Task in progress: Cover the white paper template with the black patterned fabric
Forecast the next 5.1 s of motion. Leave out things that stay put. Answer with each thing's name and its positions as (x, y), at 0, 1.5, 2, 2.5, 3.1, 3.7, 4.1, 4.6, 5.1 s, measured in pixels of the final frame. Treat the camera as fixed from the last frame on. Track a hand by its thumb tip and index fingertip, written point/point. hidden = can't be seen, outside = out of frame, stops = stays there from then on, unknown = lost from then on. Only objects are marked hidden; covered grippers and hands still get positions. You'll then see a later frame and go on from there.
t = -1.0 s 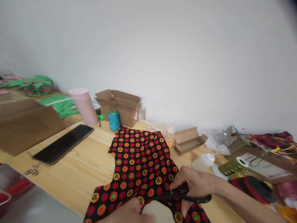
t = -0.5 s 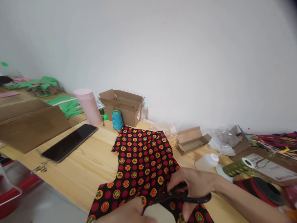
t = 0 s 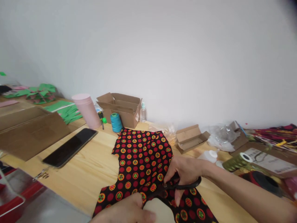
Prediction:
black scissors: (171, 188) hidden (259, 220) stops
white paper template: hidden (127, 154) (158, 166) (167, 152) (174, 171) (179, 169) (178, 170) hidden hidden
small black patterned fabric piece: hidden (123, 168) (151, 143) (166, 134) (173, 151) (177, 151) (178, 152) (183, 189) (184, 190)

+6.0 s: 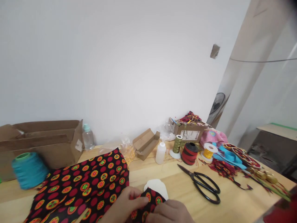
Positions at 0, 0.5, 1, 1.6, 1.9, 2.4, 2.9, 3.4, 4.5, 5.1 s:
small black patterned fabric piece: (149, 204) (124, 196) (135, 198) (135, 198) (135, 198) (148, 200) hidden hidden hidden hidden
white glue bottle: (161, 153) (161, 153) (164, 151) (149, 166) (169, 154) (172, 150) (174, 150) (168, 148) (162, 157) (161, 158)
left hand: (151, 192)/(149, 206) (133, 177)/(135, 186) (135, 170)/(137, 168) (141, 175)/(139, 166) (148, 205)/(146, 174) (157, 198)/(148, 190) (141, 198)/(151, 192) (146, 207)/(151, 202) (146, 216)/(154, 201) (141, 218)/(154, 201)
right hand: (149, 222)/(149, 221) (163, 160)/(165, 152) (167, 152)/(157, 152) (159, 160)/(156, 160) (174, 146)/(166, 148) (177, 148)/(171, 144) (168, 150)/(169, 147) (163, 153)/(165, 145) (155, 164)/(161, 157) (153, 165)/(158, 158)

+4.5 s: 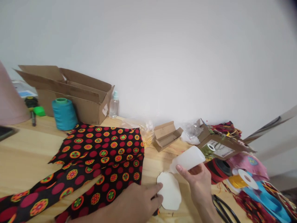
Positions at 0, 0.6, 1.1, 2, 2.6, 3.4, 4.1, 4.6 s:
white glue bottle: (188, 160) (186, 161) (186, 160) (183, 162) stops
left hand: (151, 210)/(163, 199) (146, 209)/(163, 199) (145, 208)/(162, 200) (149, 210)/(161, 199) stops
right hand: (178, 164)/(184, 159) (175, 165)/(181, 159) (175, 165)/(181, 160) (170, 166)/(177, 160) (169, 167)/(176, 160) (169, 166)/(176, 161) (171, 165)/(177, 158) (170, 165)/(176, 159)

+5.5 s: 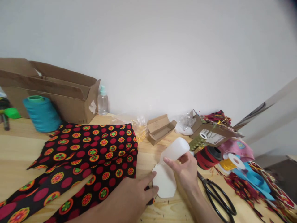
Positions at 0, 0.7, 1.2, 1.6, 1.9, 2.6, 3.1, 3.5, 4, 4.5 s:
white glue bottle: (175, 151) (178, 150) (177, 151) (181, 149) (182, 148) (182, 149) (177, 151) (174, 152) (178, 152) (178, 152)
left hand: (144, 200)/(157, 190) (143, 199)/(157, 187) (141, 200)/(157, 188) (138, 206)/(157, 188) (141, 205)/(156, 189) (142, 200)/(158, 187) (142, 205)/(158, 187) (141, 204)/(158, 187) (143, 204)/(159, 187) (145, 200)/(158, 187)
right hand: (164, 157)/(170, 150) (167, 155)/(173, 147) (166, 156)/(171, 149) (171, 153)/(178, 148) (179, 146)/(179, 146) (175, 151)/(178, 144) (166, 155)/(171, 146) (163, 155)/(168, 146) (167, 156)/(171, 152) (167, 155)/(172, 152)

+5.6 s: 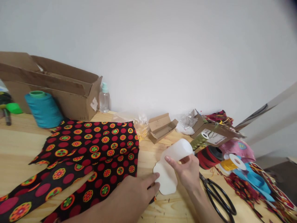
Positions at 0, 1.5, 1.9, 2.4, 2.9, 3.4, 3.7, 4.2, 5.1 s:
white glue bottle: (177, 152) (179, 149) (178, 150) (182, 150) (178, 149) (179, 149) (178, 149) (186, 148) (187, 147)
left hand: (145, 199)/(158, 186) (143, 196)/(158, 185) (141, 196)/(158, 185) stops
right hand: (165, 156)/(170, 154) (170, 151)/(174, 150) (169, 152)/(174, 150) (169, 151)/(174, 149) (169, 151)/(174, 149) (168, 152)/(173, 149) (168, 152)/(173, 150) (174, 150)/(179, 148) (177, 149)/(182, 147)

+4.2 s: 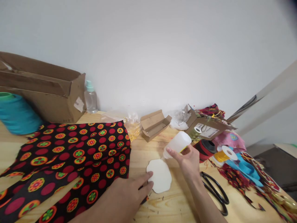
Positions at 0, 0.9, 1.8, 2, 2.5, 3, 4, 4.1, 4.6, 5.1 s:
white glue bottle: (178, 144) (179, 143) (179, 142) (183, 142) (179, 145) (179, 146) (175, 145) (171, 146) (169, 148) (166, 153)
left hand: (133, 197)/(152, 184) (133, 196)/(152, 184) (154, 200)/(162, 196) (162, 200)/(167, 190) (152, 198)/(165, 185) (156, 201)/(166, 186) (165, 201)/(165, 185) stops
right hand: (166, 147)/(171, 145) (169, 146)/(174, 143) (173, 144)/(175, 139) (174, 145)/(176, 142) (172, 147)/(174, 146) (171, 149)/(173, 149) (166, 149)/(168, 146) (164, 149)/(166, 145) (159, 154)/(162, 152) (158, 157)/(161, 153)

